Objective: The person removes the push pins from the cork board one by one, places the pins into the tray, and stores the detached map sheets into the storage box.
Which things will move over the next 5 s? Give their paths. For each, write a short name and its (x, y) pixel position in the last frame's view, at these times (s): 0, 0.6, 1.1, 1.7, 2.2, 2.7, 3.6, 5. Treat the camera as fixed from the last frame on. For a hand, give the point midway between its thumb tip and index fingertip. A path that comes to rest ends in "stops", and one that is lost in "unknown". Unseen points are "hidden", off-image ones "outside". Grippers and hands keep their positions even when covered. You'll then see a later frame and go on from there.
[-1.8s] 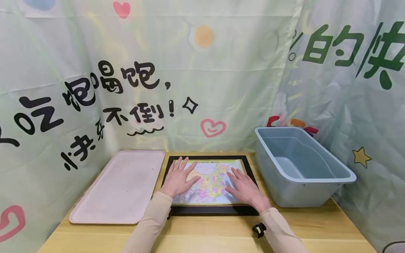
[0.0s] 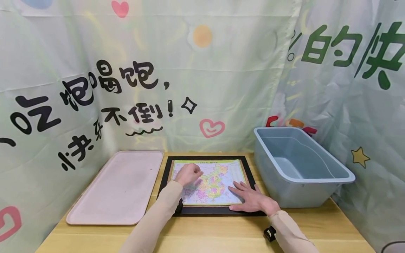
left hand: (205, 174) (211, 170) (213, 168) (214, 164) stops

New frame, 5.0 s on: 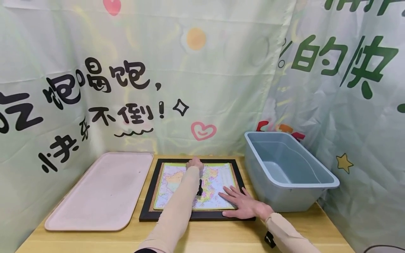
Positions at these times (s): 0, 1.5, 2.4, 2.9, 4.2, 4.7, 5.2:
small push pin: hidden hidden (204, 163) (202, 162) (185, 162) (178, 158) (165, 158)
left hand: (205, 166) (203, 163) (207, 166) (204, 166) (188, 164) (181, 161) (168, 159)

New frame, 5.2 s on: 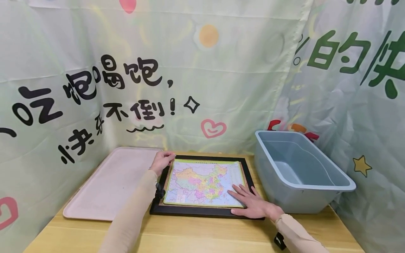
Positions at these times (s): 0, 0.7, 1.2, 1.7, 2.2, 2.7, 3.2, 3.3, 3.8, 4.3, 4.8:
small push pin: (175, 155) (162, 157) (151, 161) (145, 165) (144, 169) stops
left hand: (178, 156) (165, 158) (152, 163) (146, 167) (144, 170) (144, 173) (147, 158) (150, 157) (165, 166) (171, 172) (174, 176)

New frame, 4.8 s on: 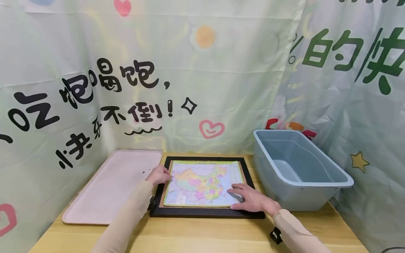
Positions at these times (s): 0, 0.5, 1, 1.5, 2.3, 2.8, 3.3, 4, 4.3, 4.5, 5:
colorful map sheet: (205, 183) (205, 183) (204, 183) (204, 182) (203, 166) (206, 156) (219, 148) (243, 145) (248, 147) (250, 149) (258, 150)
left hand: (173, 178) (174, 179) (174, 176) (173, 175) (171, 168) (172, 162) (185, 157) (203, 149) (210, 146) (214, 144) (225, 139)
right hand: (233, 200) (233, 200) (233, 200) (233, 200) (236, 190) (242, 176) (260, 165) (254, 175) (248, 181) (246, 183) (240, 191)

